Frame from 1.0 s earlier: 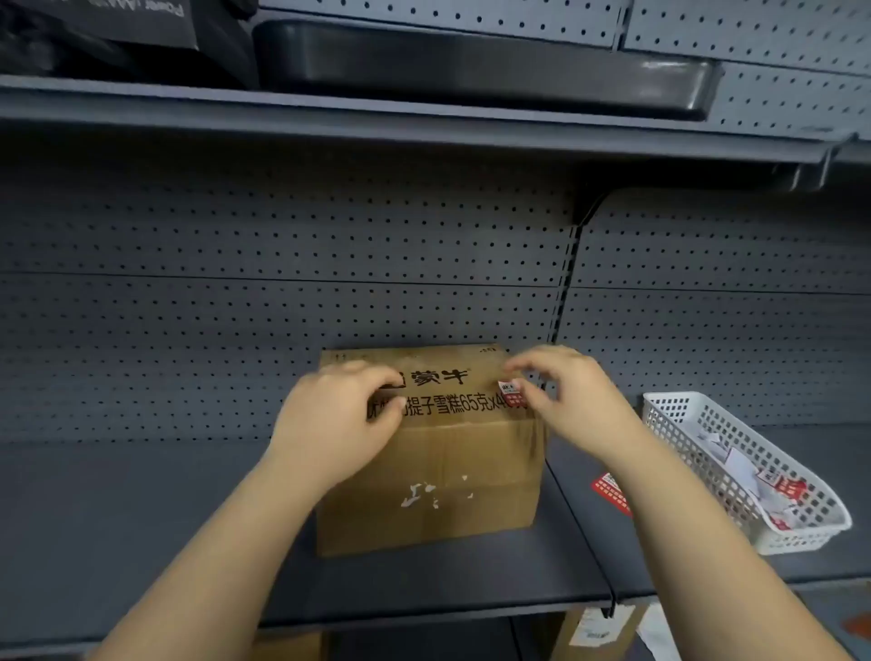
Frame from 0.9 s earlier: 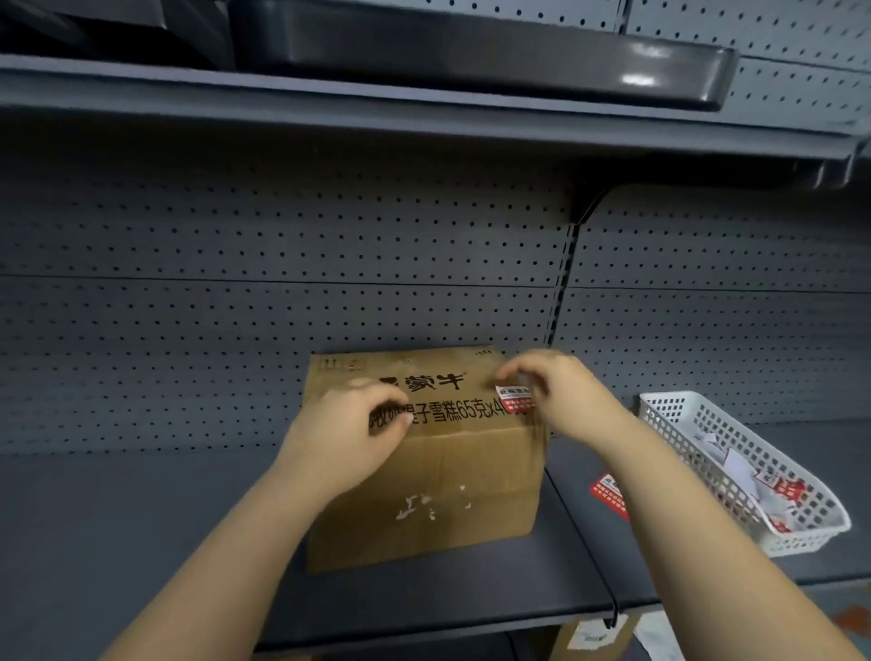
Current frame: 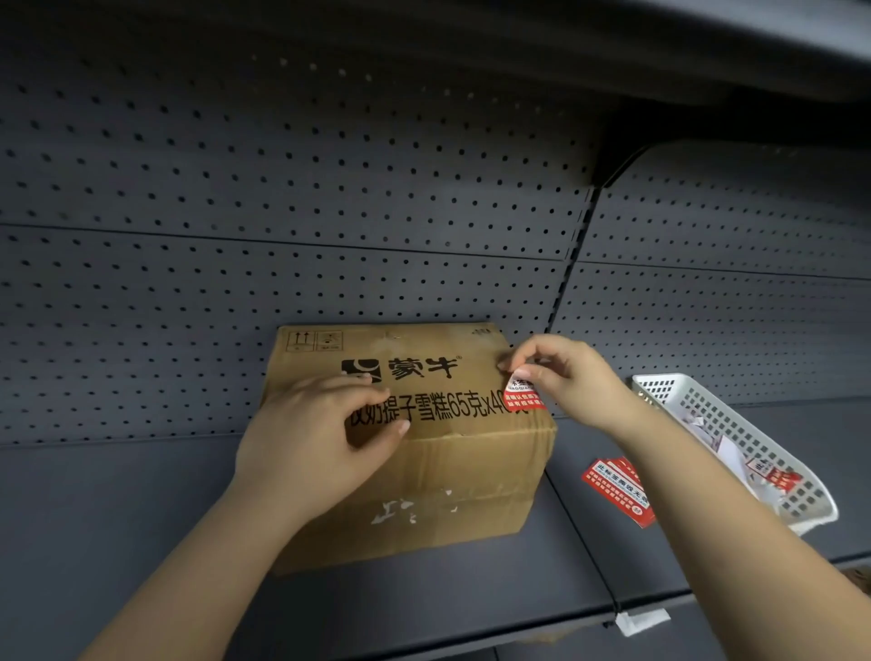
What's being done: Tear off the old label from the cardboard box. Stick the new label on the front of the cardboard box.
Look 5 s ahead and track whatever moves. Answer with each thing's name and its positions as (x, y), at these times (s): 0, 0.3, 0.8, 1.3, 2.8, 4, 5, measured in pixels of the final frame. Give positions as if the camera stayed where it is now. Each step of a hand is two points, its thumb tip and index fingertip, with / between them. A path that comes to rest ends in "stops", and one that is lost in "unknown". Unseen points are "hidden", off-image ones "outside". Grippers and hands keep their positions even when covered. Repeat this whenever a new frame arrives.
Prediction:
red and white sticker label: (523, 394) (540, 381) (563, 392) (584, 423) (424, 522) (413, 503) (414, 504)
left hand: (406, 421)/(393, 391) (407, 420)/(392, 390) (410, 417)/(393, 388) (409, 416)/(394, 387) (391, 512)/(380, 516) (411, 533)/(370, 568) (352, 571)/(345, 493)
right hand: (515, 368)/(512, 372) (544, 356)/(542, 358) (551, 383)/(573, 376) (589, 402)/(581, 398) (445, 513)/(447, 530) (413, 520)/(446, 535) (486, 551)/(482, 483)

